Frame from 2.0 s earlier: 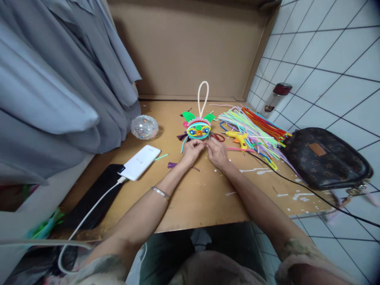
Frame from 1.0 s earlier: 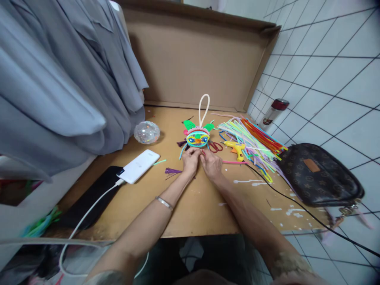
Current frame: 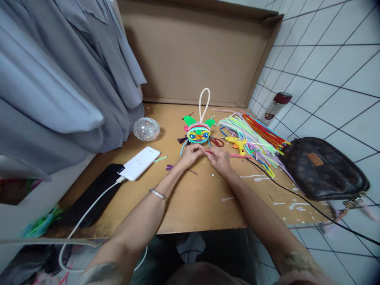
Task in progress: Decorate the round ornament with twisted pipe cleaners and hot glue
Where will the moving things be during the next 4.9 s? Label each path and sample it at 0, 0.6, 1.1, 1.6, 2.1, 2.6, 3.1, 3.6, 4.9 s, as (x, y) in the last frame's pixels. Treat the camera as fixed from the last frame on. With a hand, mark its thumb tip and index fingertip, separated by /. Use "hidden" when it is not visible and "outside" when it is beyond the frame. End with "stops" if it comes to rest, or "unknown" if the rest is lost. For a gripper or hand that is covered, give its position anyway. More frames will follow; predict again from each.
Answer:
pink pipe cleaner: (211, 153) (206, 152) (206, 151) (212, 150) (212, 150) (206, 147) (207, 151) (212, 149) (205, 148)

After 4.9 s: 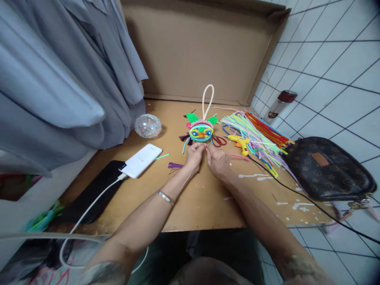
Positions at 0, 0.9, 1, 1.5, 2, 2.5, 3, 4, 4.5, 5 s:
pink pipe cleaner: (207, 146) (215, 147) (215, 147) (216, 147) (210, 146) (207, 147) (210, 148) (206, 146) (207, 149) (212, 147)
right hand: (207, 149)/(206, 152) (209, 147)/(209, 147) (209, 147)/(209, 148) (210, 149)/(208, 146) (212, 147)/(210, 149) (203, 146)/(204, 143) (206, 146)/(205, 146) (206, 148)/(203, 152) (204, 149)/(205, 150) (206, 146)/(206, 147)

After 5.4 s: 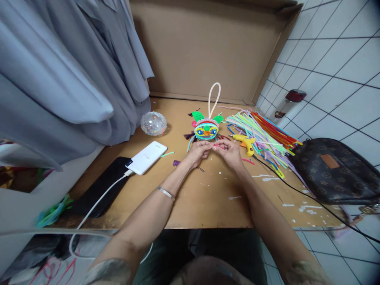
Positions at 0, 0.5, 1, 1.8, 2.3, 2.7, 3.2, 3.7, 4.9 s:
pink pipe cleaner: (220, 146) (216, 145) (213, 147) (219, 147) (220, 147) (216, 145) (211, 148) (212, 150) (216, 145)

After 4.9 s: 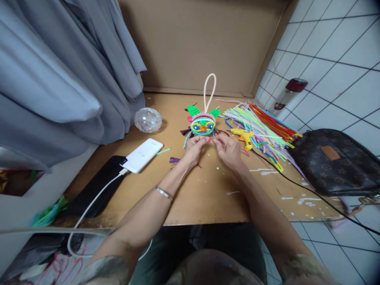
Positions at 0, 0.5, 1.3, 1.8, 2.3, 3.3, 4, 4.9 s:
right hand: (214, 141)/(212, 142) (209, 145)/(208, 142) (208, 142)/(207, 141) (208, 144)/(207, 146) (205, 145)/(205, 141) (206, 144)/(210, 144) (209, 144)/(207, 143) (208, 143)/(208, 142)

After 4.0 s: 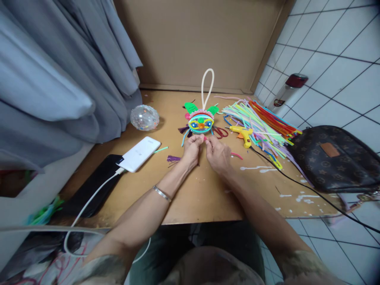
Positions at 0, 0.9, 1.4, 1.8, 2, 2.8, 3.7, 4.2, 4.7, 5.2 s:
pink pipe cleaner: (207, 139) (213, 140) (213, 141) (212, 139) (206, 140) (208, 142) (213, 138) (207, 141) (210, 142) (216, 140)
left hand: (208, 132)/(200, 142) (210, 133)/(201, 142) (209, 138)/(204, 142) (210, 134)/(204, 141) (208, 134)/(202, 142) (207, 134)/(200, 142) (212, 137)/(205, 141) (208, 135)/(201, 141) (208, 135)/(200, 141) (213, 139)/(203, 144)

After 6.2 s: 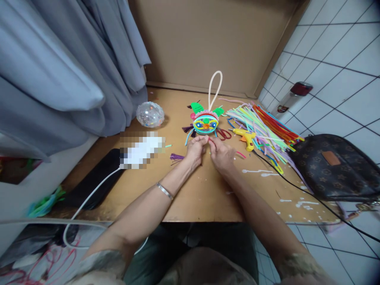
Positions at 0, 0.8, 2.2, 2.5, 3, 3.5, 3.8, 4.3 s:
right hand: (210, 141)/(208, 140) (210, 142)/(208, 141) (209, 144)/(210, 142) (210, 144)/(210, 142) (209, 139)/(212, 140) (213, 141)/(212, 141) (218, 139)/(215, 142) (209, 144)/(209, 141)

